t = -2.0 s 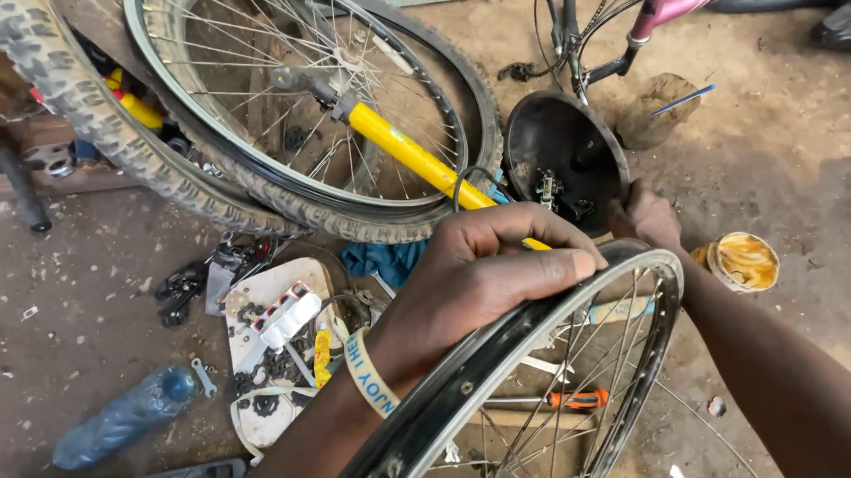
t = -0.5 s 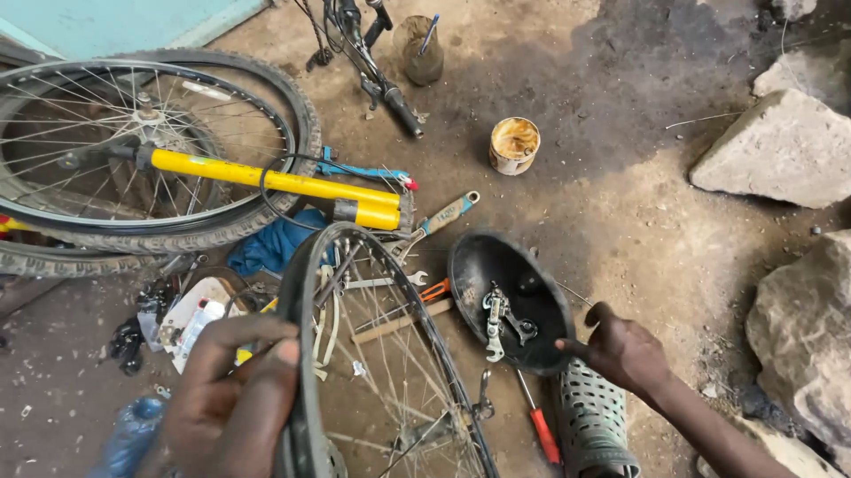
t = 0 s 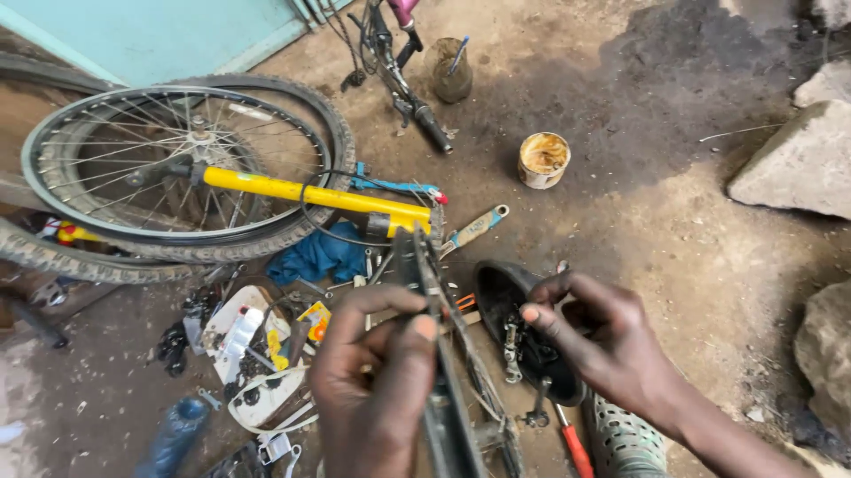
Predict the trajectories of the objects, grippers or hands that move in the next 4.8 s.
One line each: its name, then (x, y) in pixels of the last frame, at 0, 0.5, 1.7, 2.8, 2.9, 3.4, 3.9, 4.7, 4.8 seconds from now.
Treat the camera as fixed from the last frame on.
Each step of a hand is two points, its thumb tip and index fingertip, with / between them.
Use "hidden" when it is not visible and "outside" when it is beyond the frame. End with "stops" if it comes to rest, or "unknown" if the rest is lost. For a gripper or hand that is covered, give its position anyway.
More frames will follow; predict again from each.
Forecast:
black-rimmed bicycle wheel without tire: (452, 372) (414, 360) outside outside outside outside outside outside outside
metal bicycle derailleur: (519, 345) (504, 352) (273, 393) (232, 397) (242, 395) (237, 386) stops
left hand: (429, 328)/(423, 315) (372, 355)/(376, 311) outside/(248, 418) (177, 449)/(175, 474) (179, 443)/(184, 464) (151, 449)/(164, 444) outside/(165, 453) outside/(376, 401) outside/(379, 423)
right hand: (528, 318)/(530, 315) (482, 300)/(490, 293) (238, 364)/(262, 363) (267, 390)/(244, 379) (272, 386)/(251, 373) outside outside outside outside

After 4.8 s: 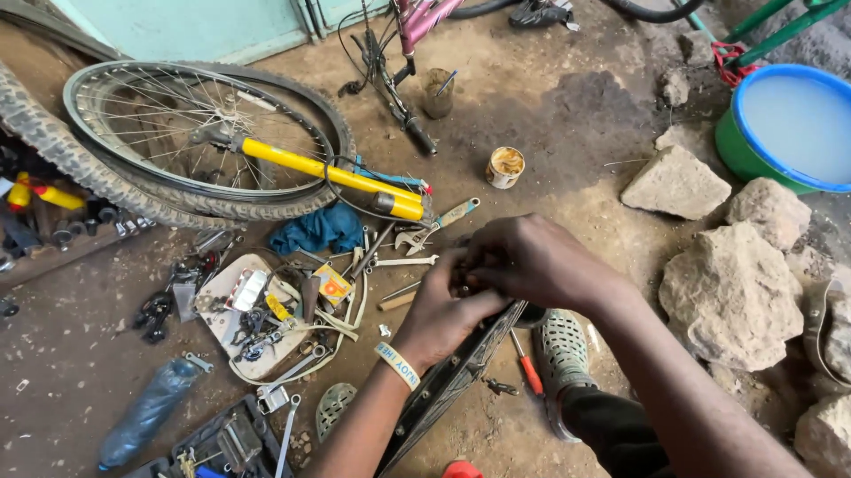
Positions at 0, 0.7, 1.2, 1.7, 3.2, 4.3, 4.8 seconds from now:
black-rimmed bicycle wheel without tire: (452, 378) (528, 423) (516, 398) (505, 380) (415, 327) (442, 342) (412, 350)
left hand: (511, 295)/(486, 257) (545, 346)/(561, 336) (522, 318)/(529, 326) (505, 319)/(519, 338) (398, 299)/(401, 329) (394, 290)/(418, 304) (412, 262)/(416, 260)
right hand: (474, 279)/(479, 270) (527, 326)/(558, 343) (533, 317)/(532, 312) (541, 256)/(558, 264) (509, 301)/(512, 303) (458, 269)/(461, 287) (420, 291)/(422, 299)

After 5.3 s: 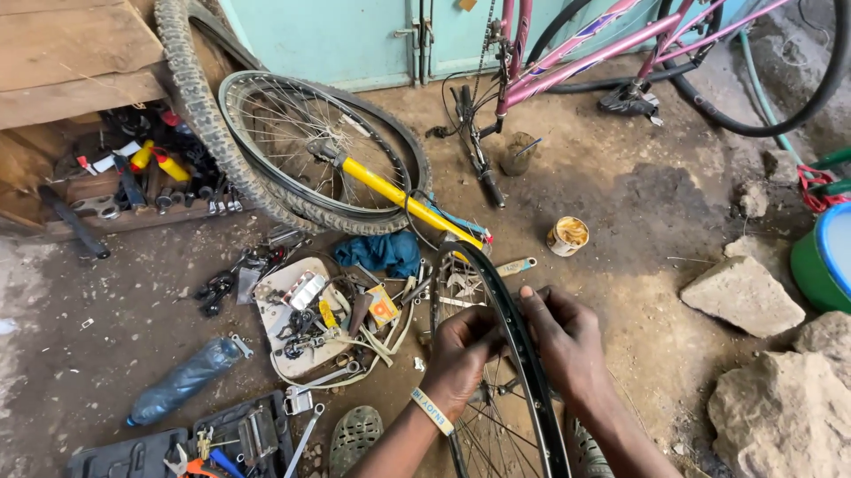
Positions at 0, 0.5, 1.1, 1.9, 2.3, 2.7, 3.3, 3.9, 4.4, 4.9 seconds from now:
black-rimmed bicycle wheel without tire: (497, 378) (499, 382) (510, 380) (513, 381) (514, 381) (510, 380) (518, 381) stops
left hand: (512, 330)/(509, 328) (514, 326)/(515, 329) (525, 319)/(531, 328) (532, 327)/(532, 327) (527, 324)/(535, 314) (536, 337)/(533, 329) (531, 337)/(536, 336) (529, 347)/(526, 337) (531, 343)/(523, 336) (533, 341)/(533, 340)
right hand: (524, 291)/(526, 325) (519, 303)/(521, 316) (537, 299)/(538, 314) (540, 300)/(537, 316) (541, 298)/(540, 313) (538, 306)/(540, 319) (541, 302)/(550, 320) (539, 305)/(544, 324) (533, 312)/(542, 324) (540, 309)/(543, 325)

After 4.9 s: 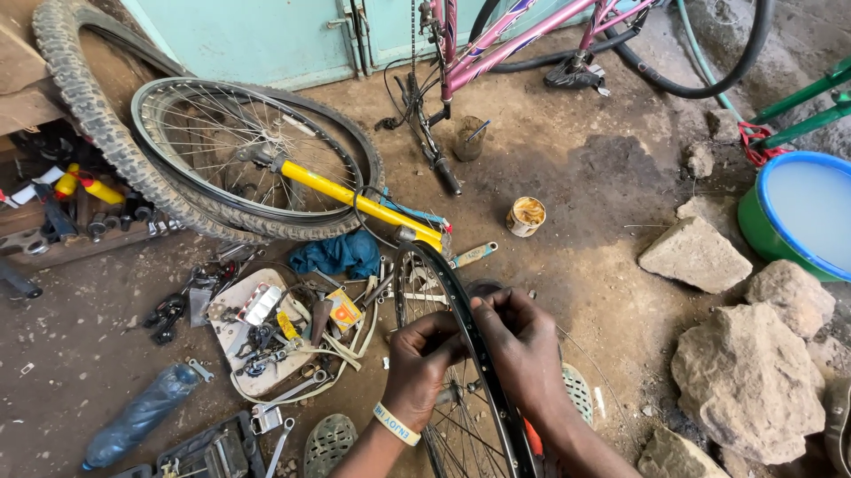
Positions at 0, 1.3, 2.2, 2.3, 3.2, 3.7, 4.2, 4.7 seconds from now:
black-rimmed bicycle wheel without tire: (460, 378) (449, 374) (448, 372) stops
left hand: (474, 335)/(472, 334) (462, 346)/(453, 347) (457, 338)/(455, 342) (455, 338)/(449, 340) (463, 325)/(455, 333) (458, 328)/(447, 335) (462, 322)/(466, 316) (470, 329)/(454, 326)
right hand: (475, 302)/(480, 318) (461, 311)/(468, 309) (476, 318)/(450, 311) (469, 320)/(446, 311) (468, 307)/(466, 303) (462, 314)/(466, 303) (475, 310)/(477, 305) (476, 311)/(477, 307)

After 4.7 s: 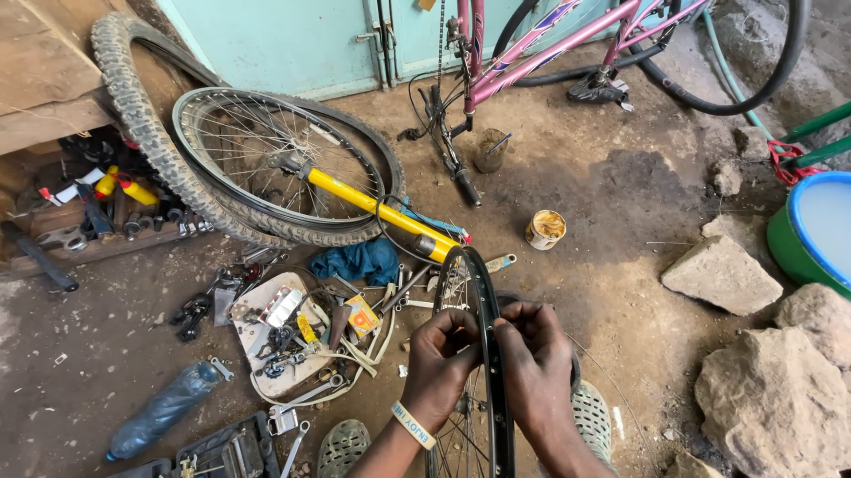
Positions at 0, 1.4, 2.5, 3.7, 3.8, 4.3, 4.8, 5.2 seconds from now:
black-rimmed bicycle wheel without tire: (472, 378) (496, 379) (494, 391) (460, 364) (464, 360) (447, 385) (462, 392) (472, 383)
red-handled screwdriver: hidden hidden hidden (548, 437) (545, 435) (550, 421) (584, 291) (579, 264)
left hand: (494, 341)/(478, 337) (522, 364)/(521, 361) (524, 372)/(530, 367) (463, 361)/(450, 345) (467, 358)/(454, 342) (453, 316)/(462, 348) (488, 358)/(505, 355) (485, 347)/(501, 342)
right hand: (500, 323)/(502, 320) (521, 369)/(520, 355) (539, 364)/(546, 361) (544, 459)/(559, 464) (545, 452)/(570, 444) (537, 428)/(549, 409) (614, 242)/(621, 256) (574, 224)/(599, 244)

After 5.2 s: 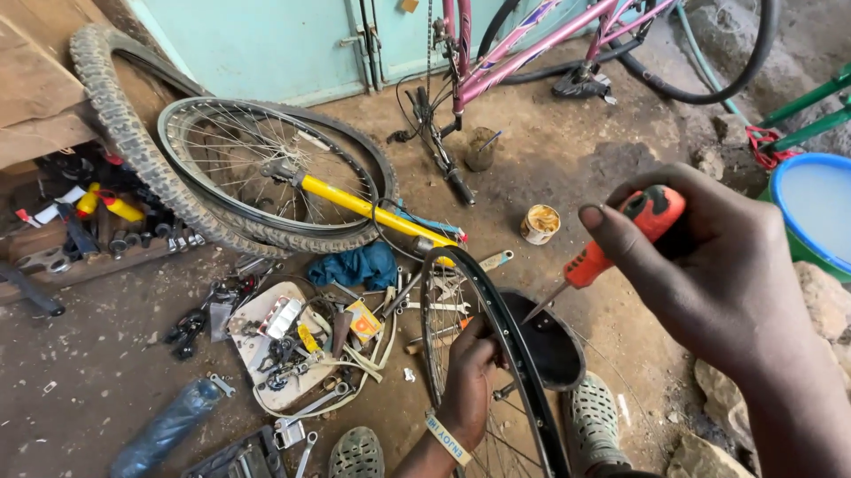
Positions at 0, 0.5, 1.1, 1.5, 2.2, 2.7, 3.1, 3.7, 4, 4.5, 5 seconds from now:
black-rimmed bicycle wheel without tire: (489, 378) (504, 389) (506, 391) (503, 393) (506, 394) (507, 395) (507, 393) (513, 391) (515, 391) (511, 390) (508, 389)
red-handled screwdriver: (601, 252) (583, 277) (571, 280) (571, 279) (566, 282) (568, 283) (570, 275) (580, 279) (570, 275) (562, 277) (548, 267)
left hand: (499, 341)/(515, 336) (510, 357)/(522, 358) (510, 356)/(522, 359) (506, 354)/(520, 357) (513, 356)/(527, 355) (518, 359)/(530, 361) (517, 359)/(532, 354) (538, 352)/(548, 339) (539, 354)/(549, 342) (532, 355)/(539, 341) (532, 356)/(533, 352)
right hand: (591, 214)/(617, 232) (572, 254)/(581, 257) (560, 263)/(572, 259) (559, 261)/(572, 256) (545, 287)/(581, 245) (556, 276)/(558, 237) (545, 278)/(558, 221) (593, 262)/(581, 190) (555, 262)/(558, 203) (583, 249)/(573, 190) (573, 213)/(560, 195)

